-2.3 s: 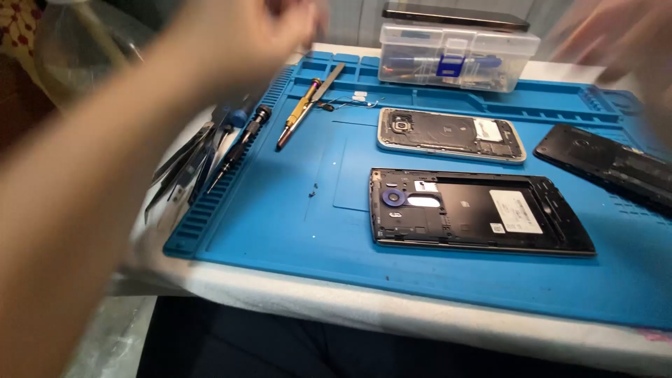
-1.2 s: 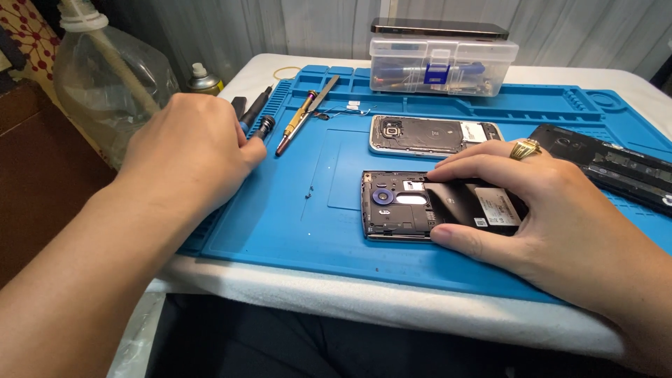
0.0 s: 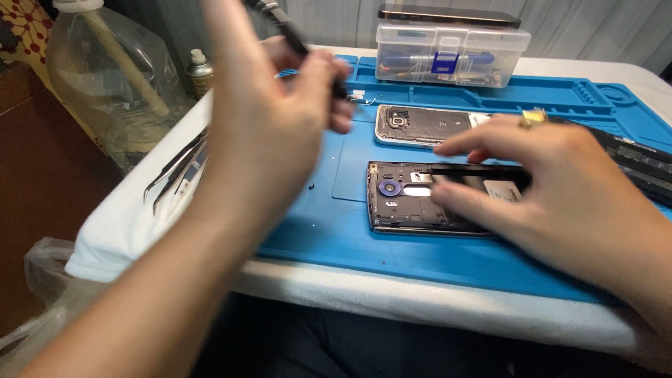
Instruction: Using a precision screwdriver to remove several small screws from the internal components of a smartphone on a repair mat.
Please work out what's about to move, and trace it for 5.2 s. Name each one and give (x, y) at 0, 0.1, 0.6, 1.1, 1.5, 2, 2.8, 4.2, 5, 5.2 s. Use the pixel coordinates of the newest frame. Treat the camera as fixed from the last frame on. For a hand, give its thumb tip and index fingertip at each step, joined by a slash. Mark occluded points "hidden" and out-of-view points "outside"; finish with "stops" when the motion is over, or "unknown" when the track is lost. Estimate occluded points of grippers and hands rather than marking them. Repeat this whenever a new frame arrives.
black precision screwdriver: (299, 49) (343, 52) (375, 93) (374, 98) (376, 99) (382, 95) (353, 91) (369, 96) (376, 87) (377, 86)
left hand: (325, 50)/(283, 14) (360, 50)/(318, 17) (390, 89)/(357, 34) (393, 89)/(356, 46) (395, 89)/(358, 50) (399, 92)/(367, 36) (374, 78)/(345, 52) (387, 101)/(373, 55) (388, 101)/(374, 10) (387, 102)/(377, 8)
right hand: (437, 198)/(433, 157) (430, 164)/(431, 140) (429, 166)/(429, 156) (429, 168)/(431, 161) (430, 167)/(431, 161) (433, 166)/(441, 167) (408, 200)/(401, 171) stops

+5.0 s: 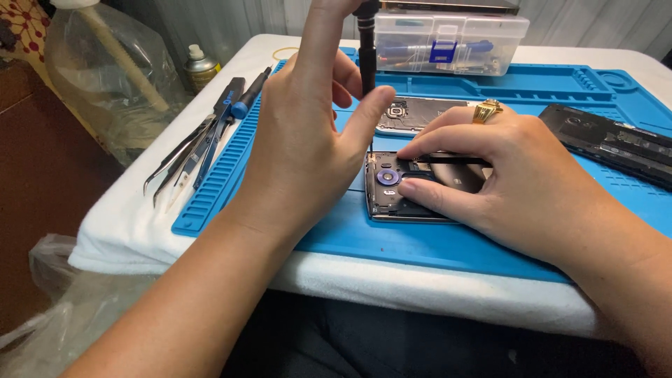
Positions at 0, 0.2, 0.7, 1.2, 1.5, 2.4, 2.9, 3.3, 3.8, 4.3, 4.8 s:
black precision screwdriver: (368, 71) (368, 71) (366, 68) (369, 71) (374, 73) (256, 92) (263, 99) (318, 68) (357, 84) (365, 85) (376, 84)
left hand: (383, 90)/outside (382, 91)/outside (376, 86)/outside (375, 87)/outside (389, 95)/outside (270, 98)/(229, 30) (278, 103)/(239, 34) (335, 58)/(286, 43) (378, 83)/(323, 29) (384, 88)/(338, 29) (394, 96)/(355, 2)
right hand: (405, 189)/(398, 161) (405, 190)/(397, 161) (404, 191)/(401, 167) (402, 192)/(400, 169) (404, 192)/(399, 169) (414, 167)/(417, 170) (419, 164)/(418, 168) (414, 172)/(414, 159) (412, 173)/(421, 172) (416, 170)/(427, 177) (414, 174)/(421, 171)

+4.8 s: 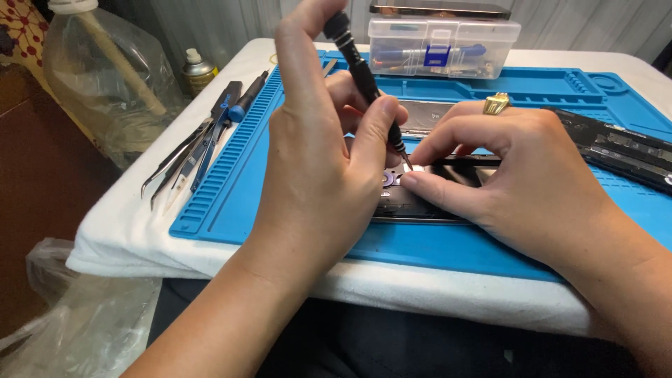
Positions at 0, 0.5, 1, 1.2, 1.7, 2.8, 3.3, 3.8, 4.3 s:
black precision screwdriver: (369, 89) (393, 100) (417, 117) (428, 125) (458, 117) (458, 122) (455, 118) (451, 121) (453, 112)
left hand: (386, 101)/(347, 10) (413, 110)/(373, 25) (438, 136)/(416, 22) (445, 143)/(434, 26) (468, 144)/(492, 37) (453, 110)/(496, 27) (455, 124)/(494, 31) (470, 130)/(492, 35) (458, 115)/(474, 26)
right hand: (408, 176)/(414, 173) (436, 228)/(424, 174) (454, 206)/(429, 171) (454, 203)/(424, 173) (450, 205)/(445, 196) (450, 207)/(432, 183) (448, 206)/(426, 182) (450, 205)/(436, 193) (448, 204)/(429, 176)

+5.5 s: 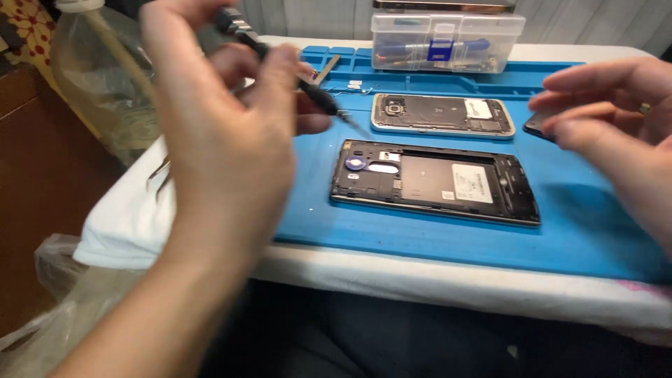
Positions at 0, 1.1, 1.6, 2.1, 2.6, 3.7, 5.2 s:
black precision screwdriver: (292, 76) (448, 105) (450, 102) (530, 87) (540, 73) (555, 68) (326, 52)
black smartphone with blue camera ring: (433, 182) (425, 196) (433, 198) (359, 184) (359, 184) (359, 184) (404, 192)
left hand: (290, 48)/(236, 12) (455, 77)/(425, 42) (461, 82)/(435, 38) (547, 57)/(556, 49) (576, 63)/(568, 21) (561, 81)/(594, 0) (327, 55)/(324, 22)
right hand: (547, 130)/(542, 86) (497, 226)/(511, 132) (497, 225)/(509, 132) (490, 214)/(492, 172) (490, 216)/(505, 182) (489, 214)/(497, 184) (431, 237)/(416, 156)

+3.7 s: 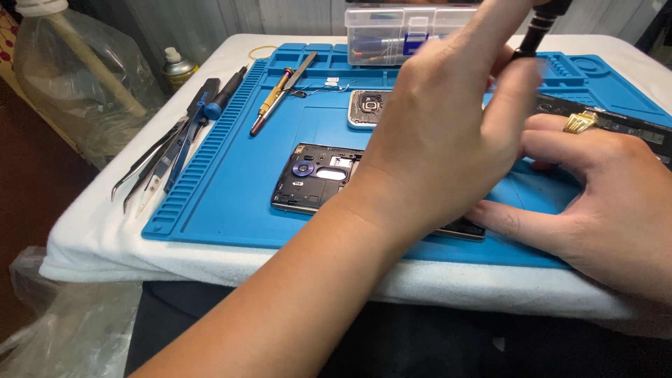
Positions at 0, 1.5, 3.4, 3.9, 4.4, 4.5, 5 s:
black precision screwdriver: (522, 55) (289, 46) (287, 42) (287, 42) (280, 40) (279, 56) (288, 76)
black smartphone with blue camera ring: (336, 181) (380, 187) hidden (514, 75) stops
silver-edged smartphone: (370, 108) (370, 108) (370, 108) (370, 108) (370, 108) (370, 108) (403, 117)
left hand: (529, 69)/outside (289, 48)/(284, 13) (284, 49)/(276, 58) (284, 50)/(281, 56) (286, 43)/(268, 26) (291, 43)/(265, 40) (299, 56)/(271, 59)
right hand: (465, 206)/(472, 176) (409, 232)/(391, 150) unknown

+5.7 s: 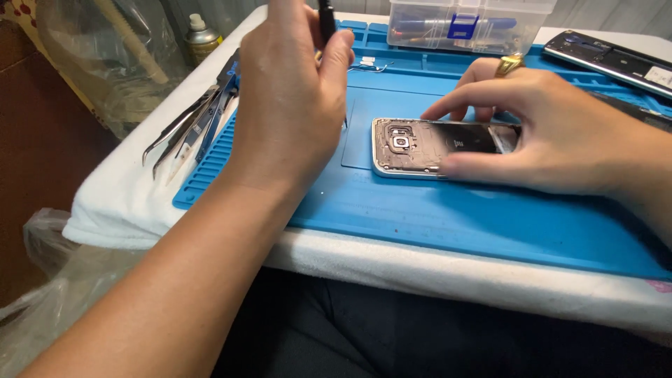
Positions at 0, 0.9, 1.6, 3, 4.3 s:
black precision screwdriver: (331, 42) (366, 34) (374, 39) (399, 37) (393, 35)
silver-edged smartphone: (454, 148) (473, 170) stops
left hand: (344, 27)/(328, 28) (389, 15)/(352, 11) (399, 23)/(367, 7) (421, 40)/outside (417, 35)/outside
right hand: (443, 166)/(421, 117) (453, 129)/(440, 137) (454, 135)/(439, 141) stops

